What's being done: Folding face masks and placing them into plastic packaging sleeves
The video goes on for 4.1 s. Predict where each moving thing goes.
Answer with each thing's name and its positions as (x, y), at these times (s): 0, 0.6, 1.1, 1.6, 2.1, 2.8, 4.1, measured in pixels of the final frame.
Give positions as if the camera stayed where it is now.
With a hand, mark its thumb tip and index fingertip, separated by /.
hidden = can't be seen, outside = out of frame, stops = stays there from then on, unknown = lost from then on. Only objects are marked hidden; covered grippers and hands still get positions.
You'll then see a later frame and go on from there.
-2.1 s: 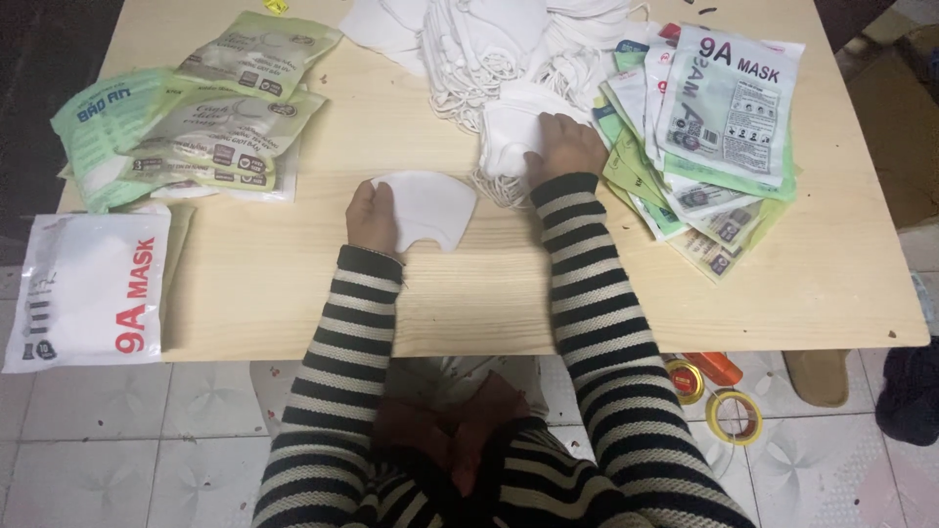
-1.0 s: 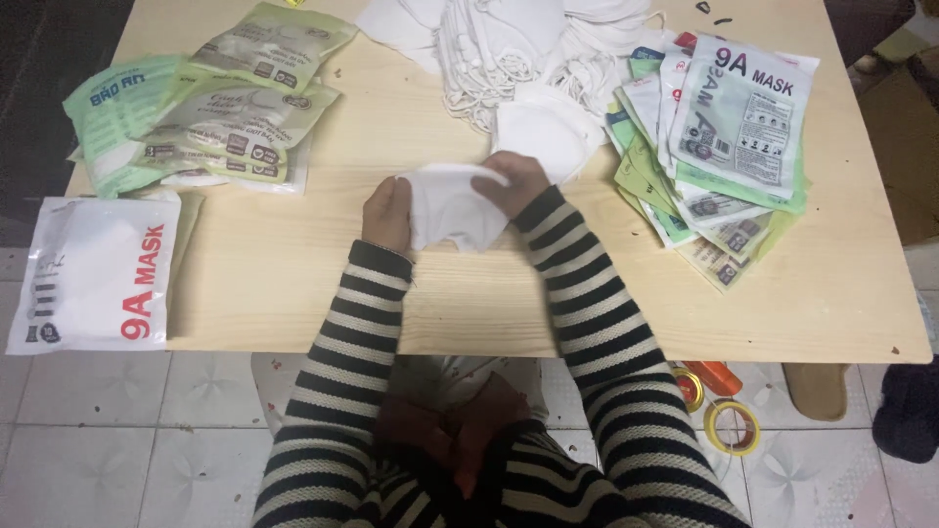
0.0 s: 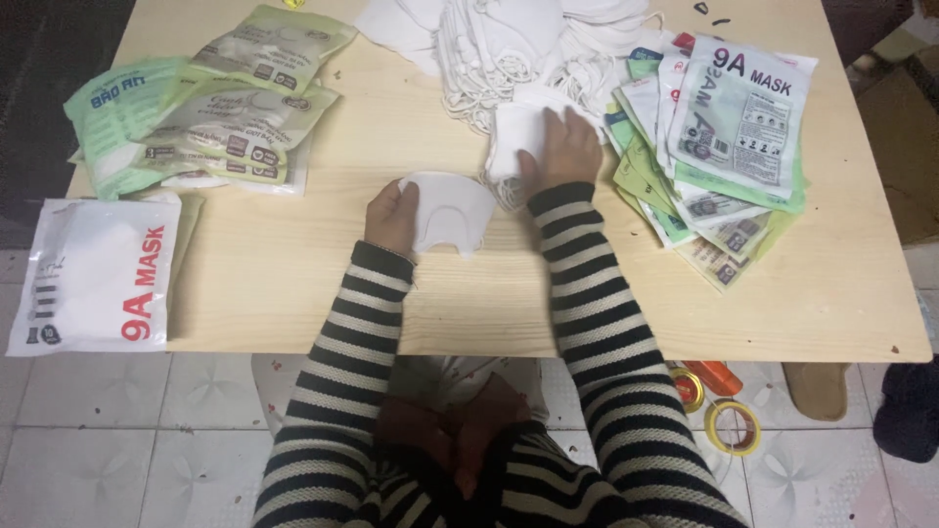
white face mask: (525, 136) (516, 142) (446, 205) hidden hidden hidden hidden
white face mask: hidden hidden (533, 139) (533, 139) (523, 138) (514, 145) (444, 207)
right hand: (522, 153)/(549, 109) (533, 135)/(543, 133) (456, 181)/(463, 173) (466, 165)/(468, 163) (518, 164)/(542, 123) (535, 155)/(541, 143) (459, 188)/(463, 183)

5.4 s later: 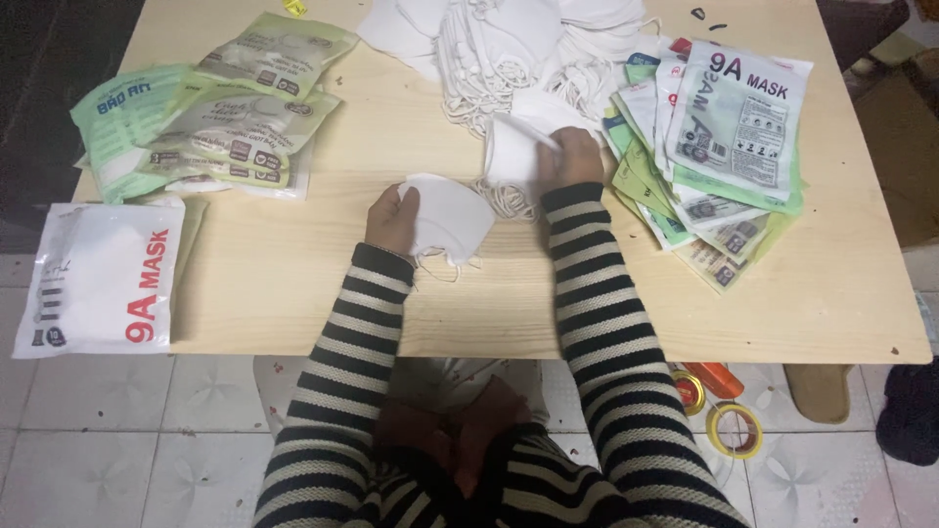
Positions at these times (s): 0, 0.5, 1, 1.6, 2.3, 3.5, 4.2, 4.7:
white face mask: (516, 150) (443, 206) hidden hidden hidden hidden hidden hidden
white face mask: hidden (527, 147) (527, 147) (523, 146) (512, 149) (448, 215) hidden hidden
white face mask: hidden hidden hidden hidden hidden (534, 144) (522, 147) (514, 149)
right hand: (540, 142)/(551, 141) (455, 196)/(465, 185) (509, 156)/(524, 132) (526, 168)/(557, 135) (532, 144)/(542, 136) (478, 169)/(486, 155) (520, 165)/(548, 117) (533, 142)/(537, 134)

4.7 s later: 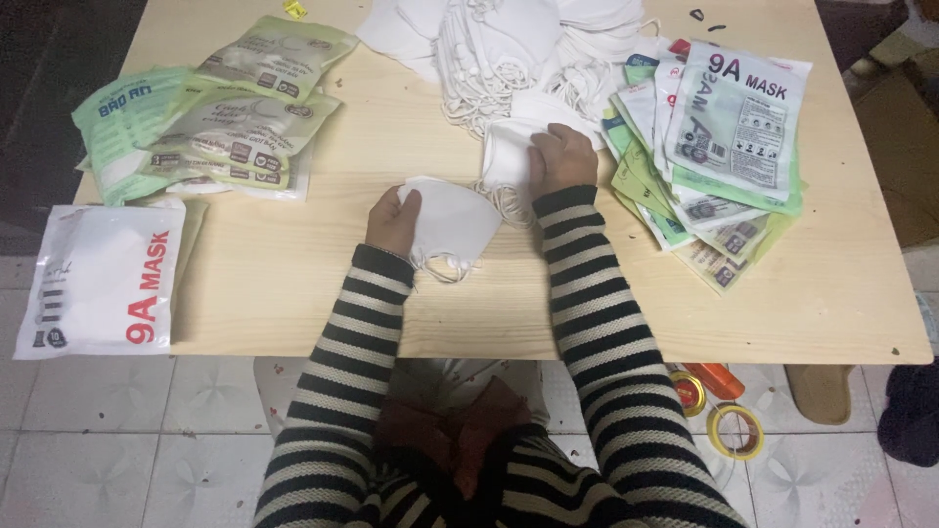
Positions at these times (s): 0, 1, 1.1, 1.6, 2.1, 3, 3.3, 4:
white face mask: (514, 151) (449, 218) hidden hidden hidden hidden hidden hidden
white face mask: hidden (509, 152) (515, 152) (514, 143) (449, 206) hidden hidden hidden
white face mask: hidden hidden hidden hidden (509, 150) (510, 144) (500, 152) (448, 208)
right hand: (532, 144)/(536, 136) (504, 157)/(515, 145) (520, 165)/(546, 138) (535, 142)/(550, 146) (457, 208)/(463, 195) (534, 133)/(549, 136) (531, 143)/(543, 132) (473, 175)/(477, 172)

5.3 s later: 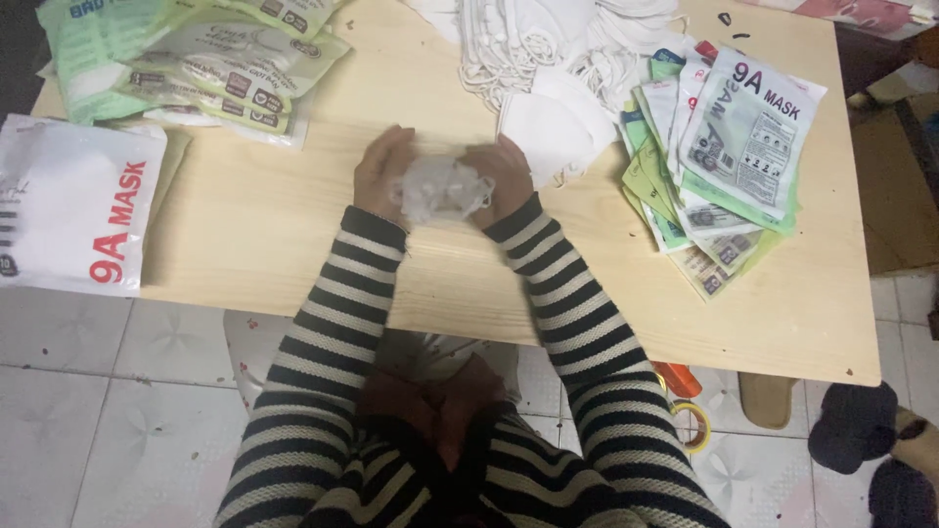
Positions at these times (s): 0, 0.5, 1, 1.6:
stack of white face masks: (442, 188) (453, 168) (450, 170) (477, 160)
left hand: (406, 150)/(401, 123) (411, 141)/(432, 150) (406, 141)/(417, 126) (360, 130)/(391, 135)
right hand: (464, 181)/(460, 166) (449, 164)/(450, 153) (462, 159)/(461, 177) (488, 185)/(488, 157)

